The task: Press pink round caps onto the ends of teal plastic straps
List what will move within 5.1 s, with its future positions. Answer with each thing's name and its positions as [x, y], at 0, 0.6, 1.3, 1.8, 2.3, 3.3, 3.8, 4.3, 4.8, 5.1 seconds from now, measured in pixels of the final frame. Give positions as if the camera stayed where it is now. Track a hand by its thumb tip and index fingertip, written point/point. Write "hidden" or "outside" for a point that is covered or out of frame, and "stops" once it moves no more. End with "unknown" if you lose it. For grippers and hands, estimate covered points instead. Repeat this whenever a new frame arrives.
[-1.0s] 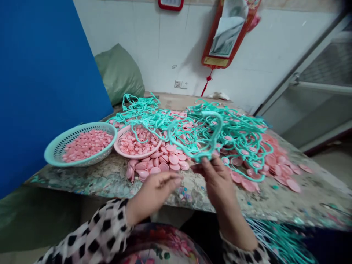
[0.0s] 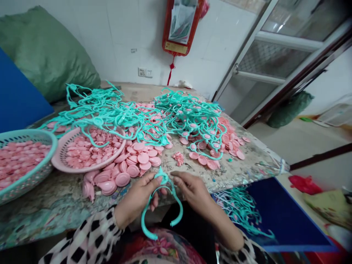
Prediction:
teal plastic stethoscope-shaped strap: [163, 181] [167, 175] [166, 175] [166, 175] [164, 172] [160, 181] [159, 182] [163, 179] stops
left hand: [165, 177]/[165, 181] [166, 171]/[168, 176] [165, 170]/[169, 176] [163, 170]/[168, 174] [160, 168]/[165, 171] [164, 173]/[168, 174] [166, 173]/[165, 177] [165, 174]/[165, 178] [163, 174]/[162, 177] [163, 171]/[165, 174]
right hand: [176, 177]/[170, 174] [178, 165]/[175, 164] [178, 159]/[178, 159] [175, 163]/[173, 163] [173, 185]/[167, 180] [168, 177]/[161, 171] [170, 180]/[159, 170] [161, 178]/[163, 164] [159, 175]/[154, 172] [167, 169]/[154, 172]

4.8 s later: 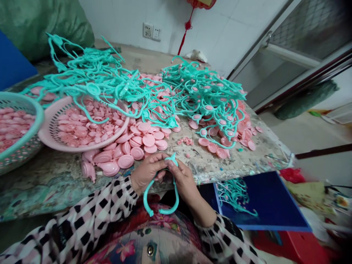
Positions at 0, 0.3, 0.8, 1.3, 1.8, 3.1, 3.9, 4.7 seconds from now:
teal plastic stethoscope-shaped strap: [170, 164] [172, 165] [175, 168] [174, 171] [175, 167] [163, 114] [160, 158] [165, 182]
pink oval cap: [173, 163] [173, 161] [176, 163] [176, 166] [176, 163] [159, 107] [154, 163] [163, 187]
left hand: [172, 161]/[171, 164] [174, 159]/[175, 161] [176, 162]/[177, 159] [178, 165]/[174, 165] [178, 163]/[176, 163] [159, 109]/[162, 108] [154, 132]/[160, 128] [167, 139]/[165, 151]
right hand: [168, 162]/[161, 157] [178, 156]/[161, 157] [180, 159]/[166, 162] [176, 162]/[170, 169] unknown

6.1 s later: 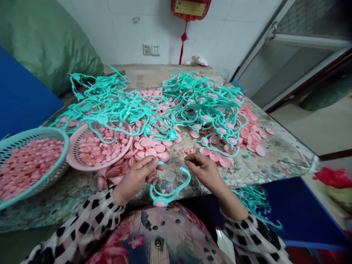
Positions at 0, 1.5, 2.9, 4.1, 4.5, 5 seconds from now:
teal plastic stethoscope-shaped strap: [162, 199] [166, 201] [181, 193] [187, 190] [185, 191] [181, 196]
small pink ear tip cap: hidden [177, 179] [188, 191] [190, 191] [189, 192] [188, 194]
left hand: [160, 160]/[158, 170] [173, 175]/[169, 189] [177, 185]/[173, 204] [187, 187]/[181, 196] [187, 190]/[176, 206] [188, 170]/[176, 195]
right hand: [187, 161]/[185, 162] [175, 182]/[175, 184] [187, 198]/[182, 200] [188, 194]/[186, 195] [189, 194]/[184, 190] [186, 199]/[185, 194]

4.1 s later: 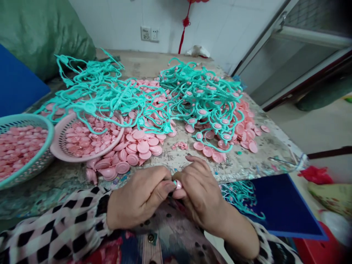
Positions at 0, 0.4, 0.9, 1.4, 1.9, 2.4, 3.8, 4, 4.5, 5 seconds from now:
teal plastic stethoscope-shaped strap: [174, 184] [173, 185] [167, 191] [170, 186] [174, 191] hidden [176, 182] [176, 179] [163, 198] [170, 180]
small pink ear tip cap: [178, 185] [178, 186] [176, 188] [176, 186] [178, 190] [178, 187] [181, 183] [180, 181] [177, 177] hidden
left hand: [174, 182]/[168, 190] [174, 184]/[162, 200] [177, 164]/[163, 189] [178, 163]/[166, 200] [180, 172]/[162, 196] [180, 170]/[166, 196] [175, 185]/[171, 191] [175, 182]/[171, 188] [172, 172]/[164, 187] [167, 180]/[165, 190]
right hand: [176, 188]/[174, 188] [176, 189]/[172, 184] [172, 193]/[172, 188] [175, 188]/[174, 189] [178, 192]/[177, 192] [179, 189]/[174, 195] [179, 187]/[178, 194] [178, 181]/[182, 200] [171, 181]/[171, 174] [171, 185]/[171, 189]

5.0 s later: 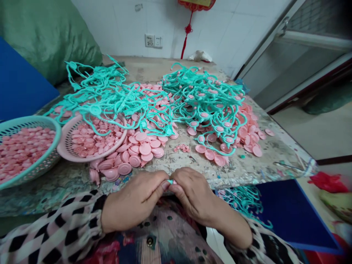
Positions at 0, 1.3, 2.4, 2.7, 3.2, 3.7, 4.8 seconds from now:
teal plastic stethoscope-shaped strap: [171, 182] [151, 194] [154, 193] [153, 191] [152, 197] [149, 199] [153, 198]
small pink ear tip cap: hidden [178, 195] [178, 176] [179, 174] [176, 165] [172, 173] [174, 181]
left hand: [168, 182]/[165, 192] [156, 167]/[162, 178] [158, 163]/[156, 170] [160, 163]/[162, 165] [157, 152]/[156, 159] [152, 153]/[154, 159] [157, 157]/[157, 166]
right hand: [171, 187]/[171, 191] [193, 175]/[183, 164] [189, 151]/[185, 150] [181, 157]/[177, 154] [168, 144]/[167, 148] [158, 153]/[156, 149] [162, 161]/[163, 160]

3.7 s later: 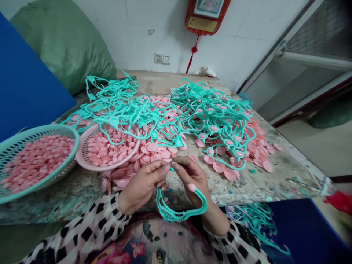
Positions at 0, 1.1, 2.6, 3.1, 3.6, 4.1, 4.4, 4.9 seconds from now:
teal plastic stethoscope-shaped strap: [170, 214] [174, 213] [174, 219] [181, 231] [175, 222] [169, 220] [166, 206] [172, 219]
small pink ear tip cap: [192, 188] [193, 196] [195, 222] [196, 238] [200, 217] [191, 216] [178, 167] [134, 185]
small pink ear tip cap: hidden [180, 172] [182, 187] [187, 193] [184, 185] [178, 184] [158, 161] [147, 167]
left hand: [171, 166]/[172, 172] [176, 171]/[174, 179] [175, 180]/[172, 196] [184, 191]/[177, 204] [182, 180]/[174, 194] [175, 179]/[168, 193] [156, 157]/[157, 168] [154, 162]/[162, 164]
right hand: [174, 166]/[172, 162] [181, 175]/[180, 173] [181, 191]/[177, 193] [185, 196]/[181, 201] [192, 187]/[183, 192] [175, 185]/[175, 193] [188, 182]/[170, 193] [168, 196]/[165, 193]

